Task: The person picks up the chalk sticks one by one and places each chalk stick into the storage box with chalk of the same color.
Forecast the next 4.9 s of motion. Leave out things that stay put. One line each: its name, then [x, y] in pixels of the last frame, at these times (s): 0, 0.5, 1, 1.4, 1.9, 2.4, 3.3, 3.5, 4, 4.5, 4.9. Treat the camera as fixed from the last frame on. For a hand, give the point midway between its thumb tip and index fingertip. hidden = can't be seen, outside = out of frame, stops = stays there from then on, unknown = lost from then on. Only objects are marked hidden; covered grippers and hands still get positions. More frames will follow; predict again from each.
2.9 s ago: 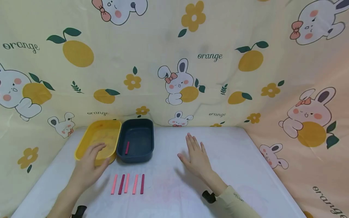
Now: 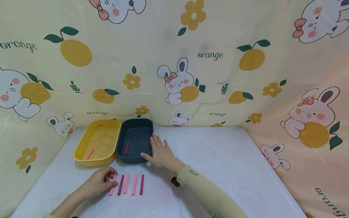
light pink chalk stick: [113, 185] [112, 185] [113, 183] [113, 176] [113, 158] [108, 147] [109, 148] stops
left hand: [122, 178] [120, 178] [121, 176] [120, 168] [118, 152] [113, 140] [115, 142] [114, 143] [114, 146] stops

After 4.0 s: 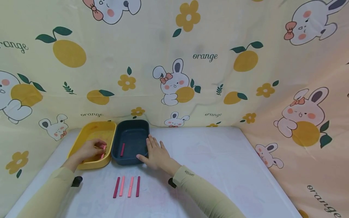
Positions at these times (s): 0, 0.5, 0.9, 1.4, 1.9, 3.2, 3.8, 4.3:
left hand: [109, 148] [109, 149] [109, 149] [108, 146] [109, 144] [118, 159] [125, 175] [126, 181]

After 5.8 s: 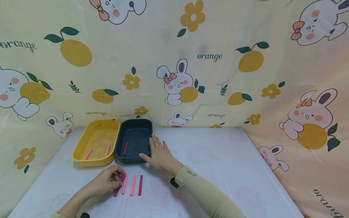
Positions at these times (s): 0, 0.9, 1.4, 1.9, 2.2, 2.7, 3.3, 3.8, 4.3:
dark magenta chalk stick: [119, 186] [121, 173] [126, 158] [131, 148] [134, 144] [139, 142] [140, 146] [140, 149] [140, 149]
left hand: [127, 180] [127, 165] [130, 151] [134, 142] [138, 138] [142, 137] [145, 141] stops

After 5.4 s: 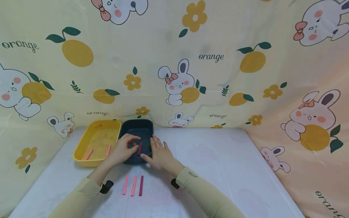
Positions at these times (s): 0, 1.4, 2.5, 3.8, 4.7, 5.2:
light pink chalk stick: [125, 185] [125, 185] [126, 185] [124, 172] [117, 153] [110, 146]
left hand: [142, 143] [134, 178] [133, 181] [130, 167] [121, 148] [115, 142]

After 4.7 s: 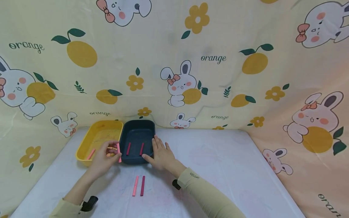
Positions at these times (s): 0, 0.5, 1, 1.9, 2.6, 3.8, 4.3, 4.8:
light pink chalk stick: [119, 153] [112, 146] [107, 144] [105, 151] stops
left hand: [123, 148] [117, 142] [112, 139] [110, 147] [111, 149] [112, 142] [116, 141] [124, 148]

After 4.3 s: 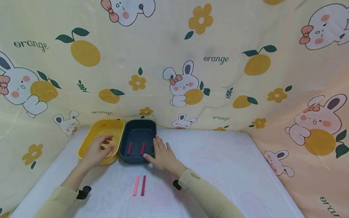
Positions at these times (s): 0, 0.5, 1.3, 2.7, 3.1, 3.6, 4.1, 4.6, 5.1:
light pink chalk stick: [136, 185] [136, 185] [136, 185] [136, 185] [136, 185] [137, 186] [137, 185] [137, 177] [131, 165]
left hand: [118, 141] [126, 148] [141, 171] [144, 184] [144, 184] [145, 183] [145, 180] [143, 172] [137, 160]

